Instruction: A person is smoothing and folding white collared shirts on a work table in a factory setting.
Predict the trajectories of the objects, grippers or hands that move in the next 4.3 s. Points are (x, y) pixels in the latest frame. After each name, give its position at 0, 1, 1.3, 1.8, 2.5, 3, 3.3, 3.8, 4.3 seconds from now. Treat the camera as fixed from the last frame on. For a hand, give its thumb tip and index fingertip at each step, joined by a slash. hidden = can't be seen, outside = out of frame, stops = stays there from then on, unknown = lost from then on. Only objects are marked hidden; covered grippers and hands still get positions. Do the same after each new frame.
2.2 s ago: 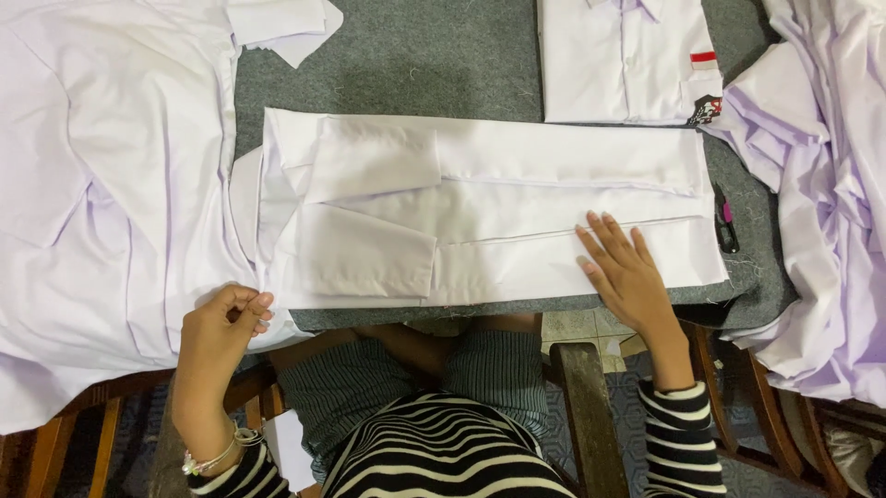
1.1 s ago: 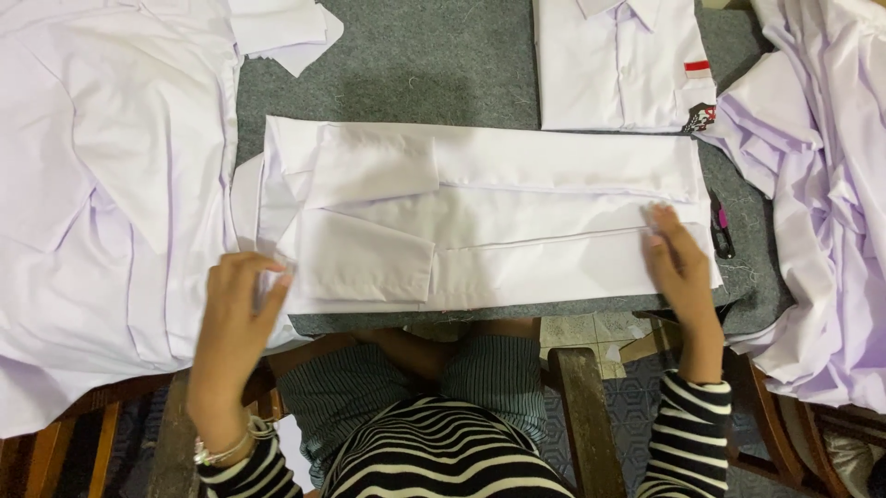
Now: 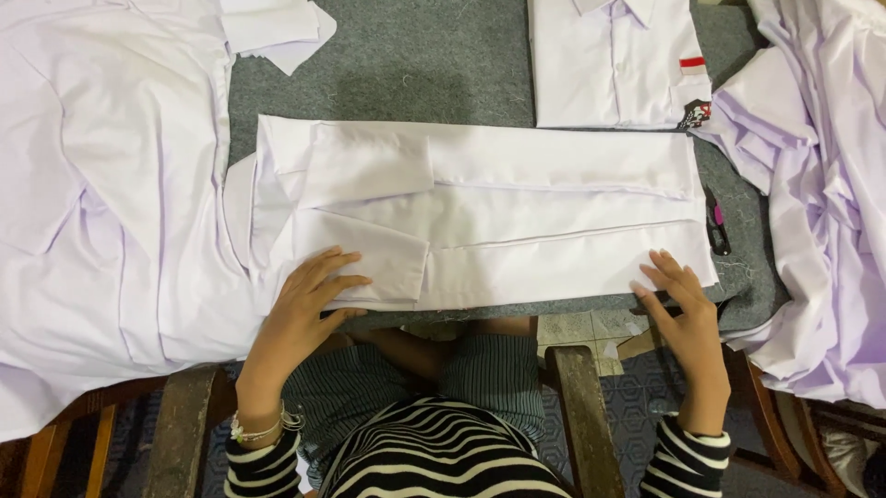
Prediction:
left hand: (362, 310)/(371, 283) (373, 266)/(367, 225) (372, 253)/(365, 226) (371, 228)/(356, 224) (371, 198)/(361, 195) (431, 300)/(452, 267) (437, 311)/(449, 272) (431, 309)/(444, 272) (268, 290)/(267, 276)
right hand: (633, 289)/(636, 267) (580, 250)/(588, 228) (574, 244)/(582, 227) (577, 244)/(590, 241) (577, 228)/(595, 226) (581, 227)/(598, 222) (581, 222)/(599, 219) (448, 319)/(434, 283) (470, 309)/(449, 281)

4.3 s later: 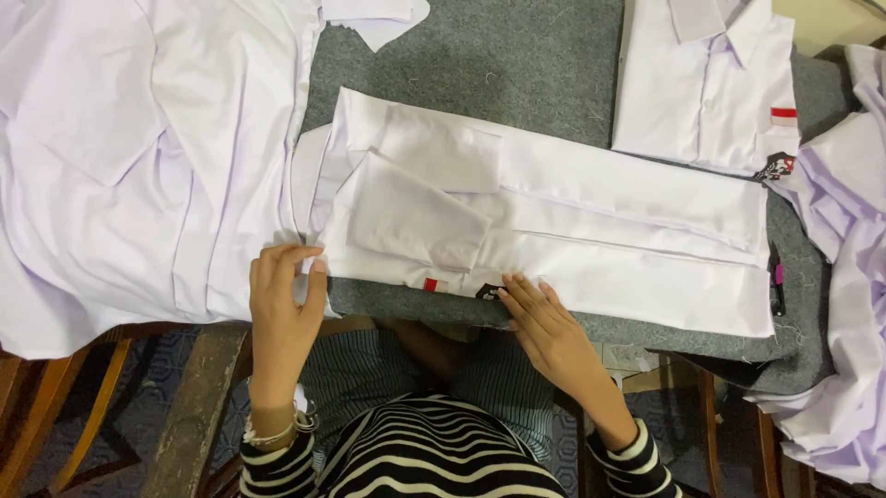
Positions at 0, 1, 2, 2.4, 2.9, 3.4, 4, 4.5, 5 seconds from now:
left hand: (320, 265)/(322, 251) (319, 252)/(313, 261) (468, 274)/(482, 234) (444, 268)/(453, 235) (362, 209)/(349, 207) (356, 226)/(342, 237) (372, 172)/(353, 186) (424, 234)/(404, 181) (422, 234)/(403, 181)
right hand: (510, 321)/(496, 290) (525, 320)/(526, 272) (574, 294)/(582, 256) (693, 283)/(716, 255) (472, 273)/(462, 252) (477, 274)/(463, 268) (465, 286)/(454, 276) (425, 200)/(427, 191) (436, 213)/(444, 210)

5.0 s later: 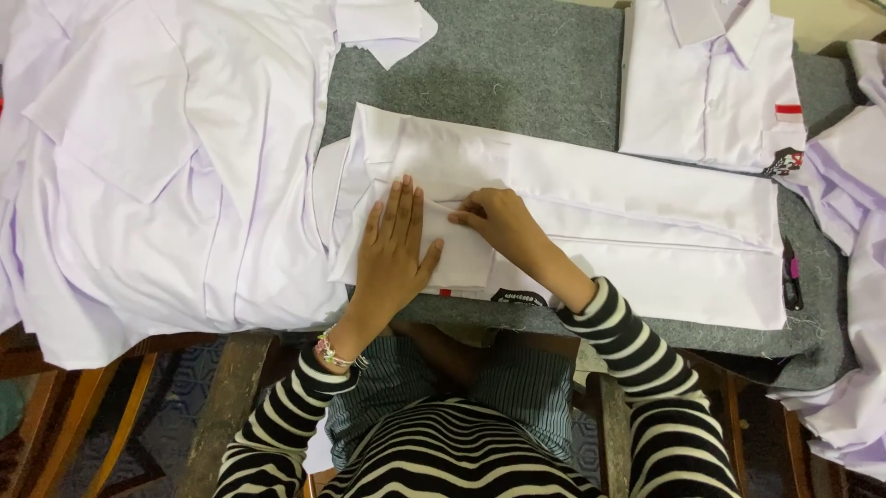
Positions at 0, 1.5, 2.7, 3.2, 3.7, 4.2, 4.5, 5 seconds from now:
left hand: (441, 239)/(421, 189) (432, 243)/(427, 196) (356, 191)/(386, 189) (352, 184)/(371, 154) (356, 113)/(346, 102) (360, 108)/(349, 102) (365, 106)/(356, 105) (365, 103)/(351, 98)
right hand: (452, 219)/(460, 216) (464, 172)/(452, 164) (630, 229)/(621, 200) (759, 236)/(745, 199) (750, 251)/(737, 210) (764, 252)/(746, 218) (762, 255)/(743, 220) (758, 258)/(742, 220)

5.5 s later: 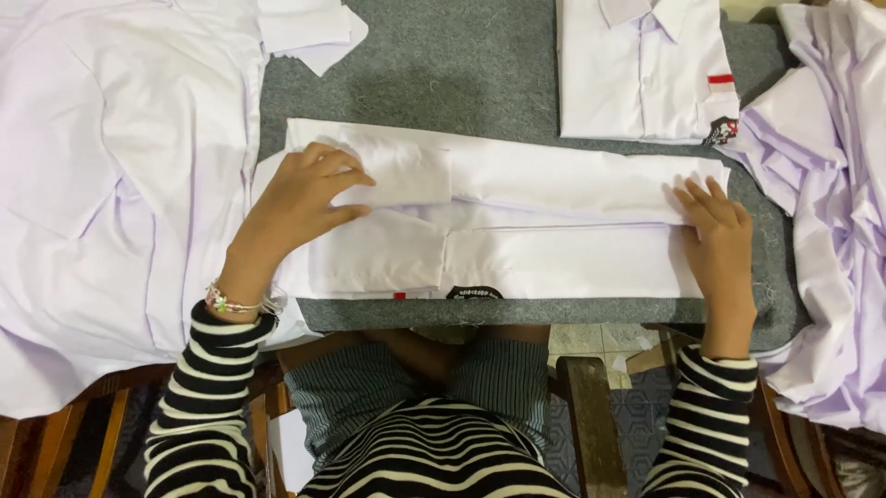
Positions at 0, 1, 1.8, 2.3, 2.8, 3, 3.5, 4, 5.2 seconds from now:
left hand: (368, 210)/(371, 189) (414, 190)/(416, 153) (344, 159)/(334, 162) (346, 138)/(323, 132) (345, 179)/(320, 188) (342, 160)/(334, 164) (329, 187)/(339, 180) (355, 187)/(355, 154) (402, 191)/(385, 145)
right hand: (694, 222)/(673, 189) (566, 194)/(561, 166) (448, 159)/(452, 160) (446, 156)/(450, 160) (451, 151)/(462, 123) (453, 170)/(452, 163) (438, 155)/(454, 136) (433, 167)/(417, 154) (636, 186)/(637, 158)

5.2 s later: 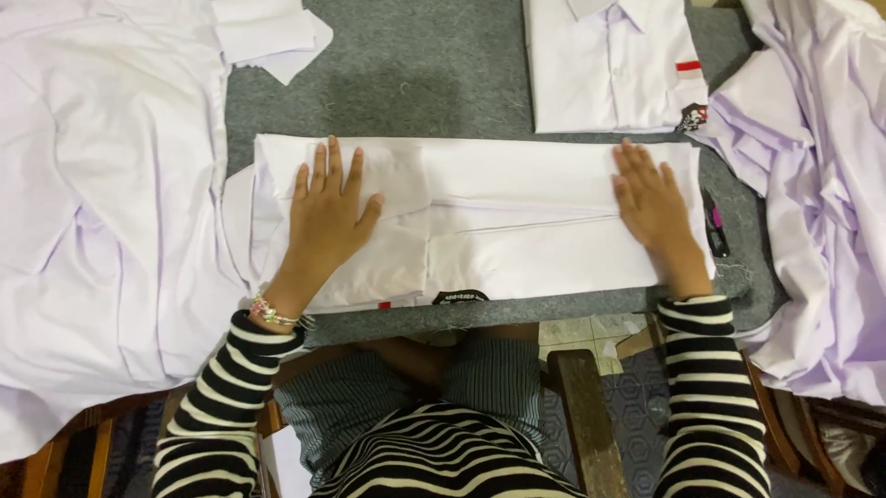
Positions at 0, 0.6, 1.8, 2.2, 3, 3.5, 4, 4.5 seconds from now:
white collared shirt: (475, 220) (470, 219) (459, 224) (472, 222) (443, 226) stops
left hand: (380, 199)/(359, 152) (542, 231)/(549, 190) (655, 174)/(693, 129) (665, 148)/(674, 141) (531, 152)/(558, 149) (584, 159)/(581, 150) (577, 159)/(587, 148) (582, 168)/(583, 147)
right hand: (614, 179)/(613, 151) (552, 228)/(555, 192) (671, 276)/(705, 284) (691, 278)/(701, 274) (590, 276)/(582, 262) (636, 267)/(662, 239) (633, 276)/(612, 255) (592, 271)/(592, 244)

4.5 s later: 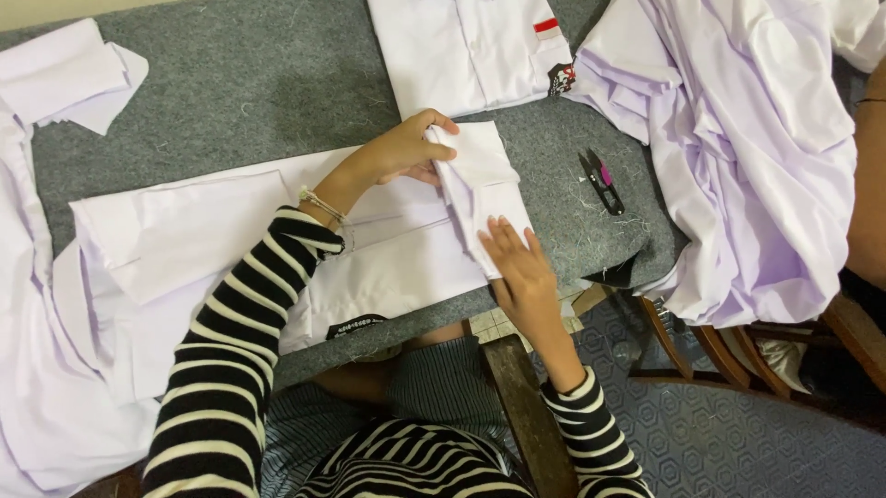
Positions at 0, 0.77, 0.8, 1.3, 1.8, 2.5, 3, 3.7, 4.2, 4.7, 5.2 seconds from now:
left hand: (456, 156)/(456, 132) (496, 187)/(500, 147) (496, 187)/(500, 146) (494, 184)/(480, 182) (462, 181)/(462, 185) (474, 190)/(489, 152) (480, 169)/(495, 143) (496, 139)/(488, 140) (482, 120)/(497, 132) (474, 206)/(488, 180) (472, 206)/(488, 175)
right hand: (486, 262)/(477, 236) (454, 287)/(457, 245) (453, 289)/(457, 247) (508, 204)/(522, 188) (502, 190)/(513, 178) (516, 174)/(510, 169) (499, 178)/(502, 173) (507, 179)/(502, 194) (511, 180)/(510, 186) (486, 226)/(478, 209) (454, 272)/(455, 263)

